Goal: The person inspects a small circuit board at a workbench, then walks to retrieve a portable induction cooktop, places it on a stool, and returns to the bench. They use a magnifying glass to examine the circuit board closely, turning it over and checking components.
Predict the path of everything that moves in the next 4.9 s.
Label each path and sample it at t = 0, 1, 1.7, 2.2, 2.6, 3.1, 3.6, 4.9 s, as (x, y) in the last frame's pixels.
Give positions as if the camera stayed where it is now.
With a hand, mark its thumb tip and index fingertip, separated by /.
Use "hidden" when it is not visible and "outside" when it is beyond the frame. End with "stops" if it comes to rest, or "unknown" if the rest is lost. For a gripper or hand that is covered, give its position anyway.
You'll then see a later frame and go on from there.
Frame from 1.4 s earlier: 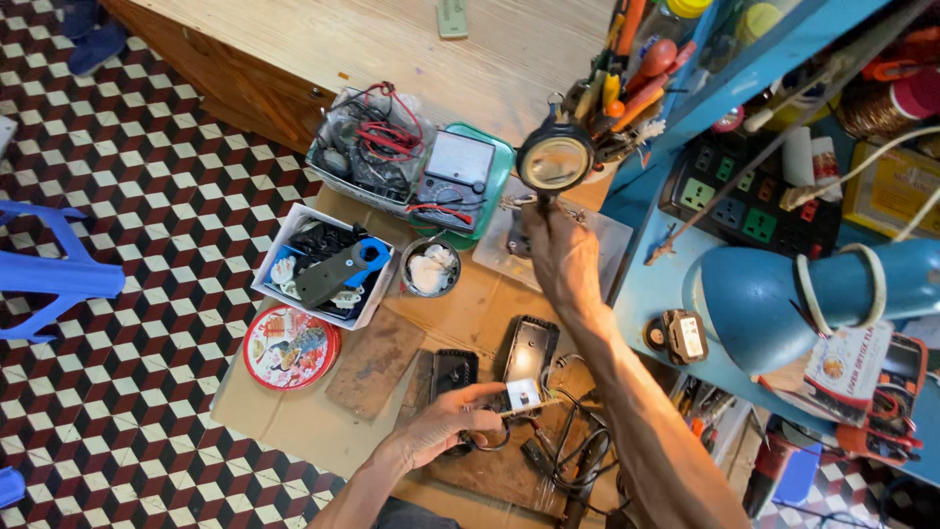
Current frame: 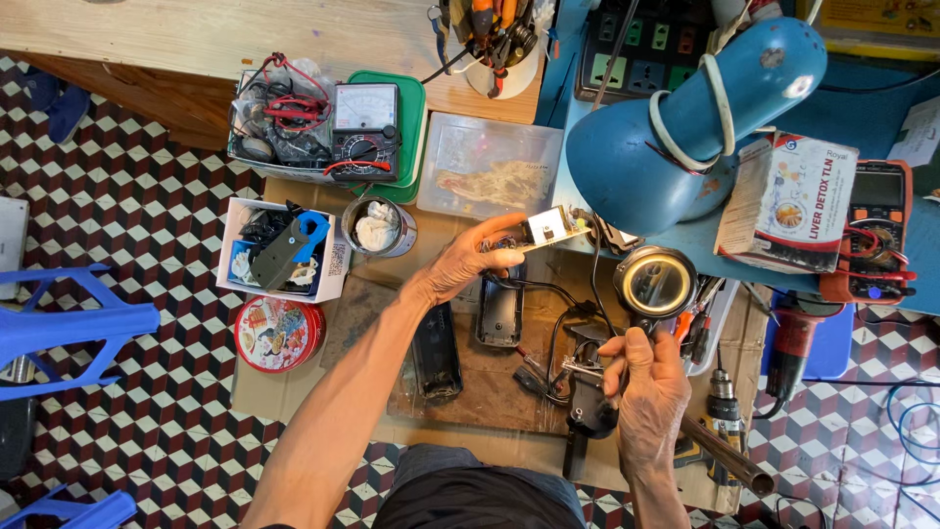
magnifying glass with clip stand: (654, 285) (579, 257) (568, 248) (569, 251) (570, 249) (570, 254) (565, 249) (574, 252)
small circuit board with black cable: (543, 231) (530, 241) (525, 241) (524, 243) (525, 241) (526, 243) (523, 244) (533, 241)
left hand: (515, 259)/(524, 218) (527, 264)/(535, 223) (527, 261)/(537, 222) (528, 260)/(539, 225) stops
right hand: (639, 333)/(623, 341) (572, 304)/(569, 295) (558, 296)/(558, 280) (558, 298)/(560, 273) (557, 295)/(558, 275) (555, 300)/(551, 287) (551, 297)/(551, 277) (559, 300)/(561, 275)

